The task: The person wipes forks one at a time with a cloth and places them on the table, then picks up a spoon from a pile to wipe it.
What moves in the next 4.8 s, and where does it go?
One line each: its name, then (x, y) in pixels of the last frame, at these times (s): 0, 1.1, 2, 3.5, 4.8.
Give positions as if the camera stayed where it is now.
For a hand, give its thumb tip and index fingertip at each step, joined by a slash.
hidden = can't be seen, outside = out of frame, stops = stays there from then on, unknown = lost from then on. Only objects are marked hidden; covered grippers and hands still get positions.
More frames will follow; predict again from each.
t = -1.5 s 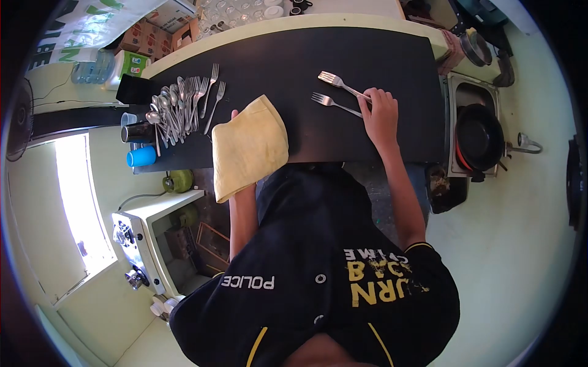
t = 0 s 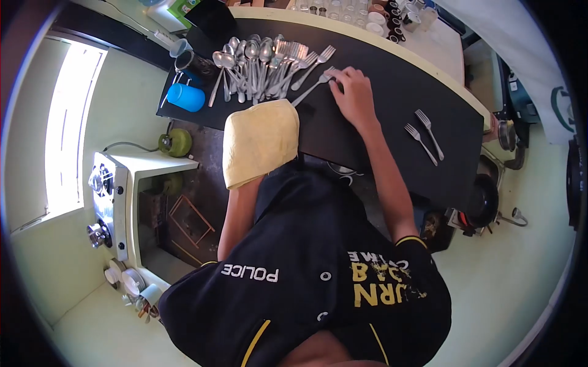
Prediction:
yellow cloth: (261, 141) hidden (294, 139) (290, 144) (235, 241)
silver fork: (314, 67) (344, 70) (311, 101) hidden (276, 245)
right hand: (334, 84)/(329, 76) (367, 68)/(368, 69) (303, 138)/(295, 148) (288, 170)/(283, 193) (264, 269)/(256, 256)

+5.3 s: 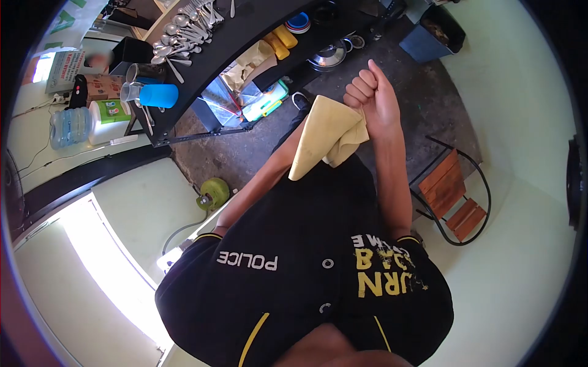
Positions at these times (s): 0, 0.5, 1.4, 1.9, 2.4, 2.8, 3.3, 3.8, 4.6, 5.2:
yellow cloth: (327, 134) (311, 134) (288, 91) (300, 94) (297, 106) (316, 123) (323, 109) (309, 44) outside outside
silver fork: (363, 77) (389, 80) (307, 93) (322, 72) (306, 52) (343, 69) (351, 49) outside outside outside
left hand: (335, 137)/(336, 118) (320, 127)/(328, 110) (284, 94)/(293, 77) (305, 93)/(309, 75) (309, 109)/(302, 84) (330, 119)/(326, 94) (339, 108)/(337, 81) (323, 26)/(330, 16) outside outside
right hand: (370, 61)/(379, 90) (450, 66)/(437, 91) (320, 102)/(322, 114) (334, 83)/(332, 81) (326, 90)/(312, 80) (330, 70)/(303, 70) (343, 56)/(316, 57) outside/(318, 9) unknown

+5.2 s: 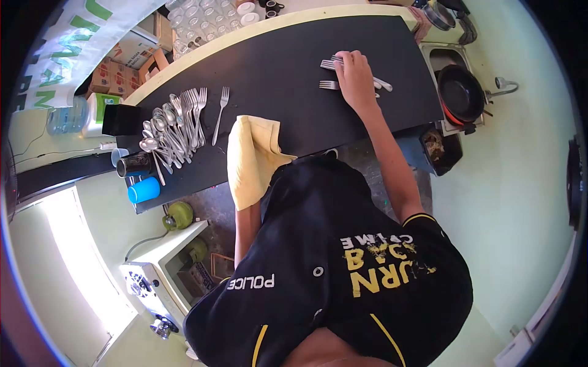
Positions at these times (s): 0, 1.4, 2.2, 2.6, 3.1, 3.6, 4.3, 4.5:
yellow cloth: (253, 158) (245, 152) (246, 156) (246, 157) (244, 159) (204, 180) (166, 215) (168, 214)
left hand: (251, 138)/(257, 128) (233, 124)/(251, 123) (234, 129)/(250, 127) (232, 129)/(250, 125) (227, 138)/(243, 127) (196, 176)/(206, 160) (160, 223)/(162, 207) (160, 222)/(162, 205)
right hand: (336, 63)/(340, 57) (350, 67)/(353, 57) (354, 59)/(354, 59) (351, 69)/(349, 65) (351, 75)/(351, 65) (211, 196)/(189, 167) (196, 128)/(188, 127) (193, 124)/(187, 124)

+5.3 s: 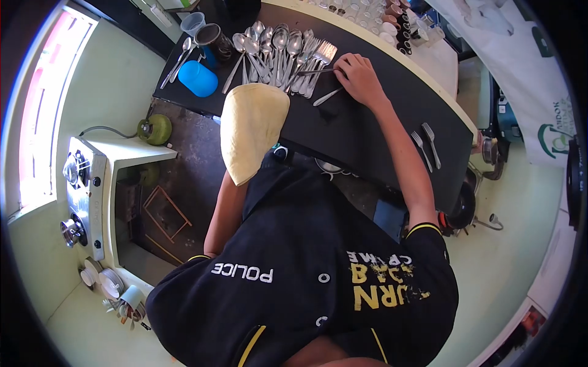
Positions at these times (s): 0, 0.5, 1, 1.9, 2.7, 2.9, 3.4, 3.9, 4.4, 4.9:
yellow cloth: (252, 128) (329, 119) (340, 127) (355, 152) (292, 289) (285, 297) (310, 281) (363, 228) (362, 188) (401, 206)
silver fork: (322, 71) (344, 74) (346, 88) (357, 193) (327, 293) (317, 308) (341, 298) (375, 261) (392, 241) (404, 211)
left hand: (234, 125)/(244, 104) (346, 116)/(362, 102) (345, 121)/(353, 112) (368, 162)/(375, 153) (298, 295)/(308, 289) (291, 304)/(301, 300) (321, 290)/(326, 286) (367, 247)/(368, 245) (374, 195)/(380, 193) (407, 209)/(412, 205)
right hand: (339, 72)/(339, 67) (356, 95)/(351, 94) (367, 116)/(369, 120) (357, 213)/(352, 217) (314, 318)/(316, 298) (318, 315)/(311, 305) (362, 311)/(342, 299) (405, 283)/(389, 271) (404, 252)/(394, 260) (407, 228)/(399, 230)

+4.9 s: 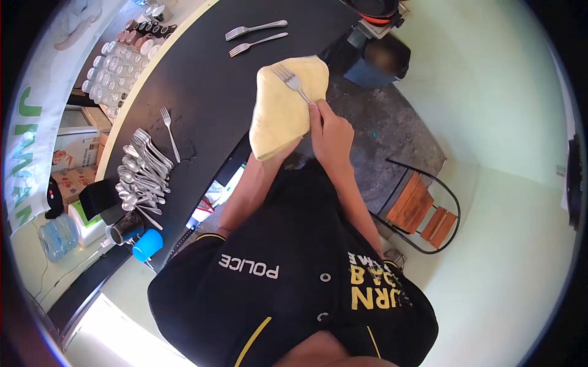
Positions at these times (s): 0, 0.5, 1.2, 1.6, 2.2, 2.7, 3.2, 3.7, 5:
yellow cloth: (285, 105) (323, 89) (362, 98) (363, 109) (338, 93) (290, 87) (233, 108) (223, 111) (227, 114)
silver fork: (302, 95) (348, 104) (360, 111) (357, 78) (346, 52) (312, 37) outside (249, 22) (252, 29)
left hand: (288, 99)/(292, 86) (301, 75)/(319, 60) (361, 102)/(356, 83) (370, 115)/(363, 92) (350, 88)/(338, 65) (299, 69)/(301, 55) (235, 89)/(229, 79) (258, 110)/(204, 83) (247, 100)/(208, 85)
right hand: (312, 106)/(316, 113) (370, 116)/(373, 128) (391, 119)/(398, 137) (392, 94)/(390, 116) (352, 50)/(324, 58) (296, 26)/(272, 46) outside (242, 25)/(235, 14) (257, 26)/(253, 11)

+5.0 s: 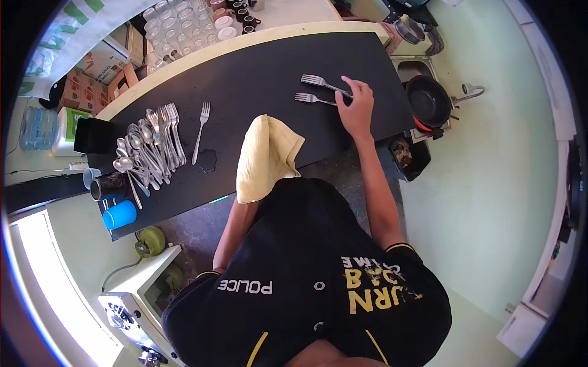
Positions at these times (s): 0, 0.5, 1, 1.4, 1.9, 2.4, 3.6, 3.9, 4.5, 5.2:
yellow cloth: (267, 158) (254, 172) (253, 249) (231, 270) (159, 254) (147, 233) (185, 228) (225, 257) (261, 294) (246, 304)
silver fork: hidden (175, 129) (175, 129) (175, 129) (175, 129) (179, 130) (181, 205) (220, 229) (268, 281) (273, 305)
left hand: (290, 155)/(268, 122) (239, 173)/(249, 144) (247, 254)/(241, 230) (218, 275)/(211, 253) (152, 258)/(147, 240) (138, 239)/(138, 223) (182, 226)/(191, 210) (224, 258)/(234, 250) (261, 289)/(271, 289) (257, 309)/(264, 302)
right hand: (339, 92)/(345, 77) (255, 192)/(248, 150) (277, 213)/(264, 202) (249, 234)/(244, 223) (165, 154)/(171, 140) (174, 150)/(179, 139) (185, 234)/(191, 235) (228, 273)/(230, 273) (266, 318)/(263, 318) (270, 323)/(264, 323)

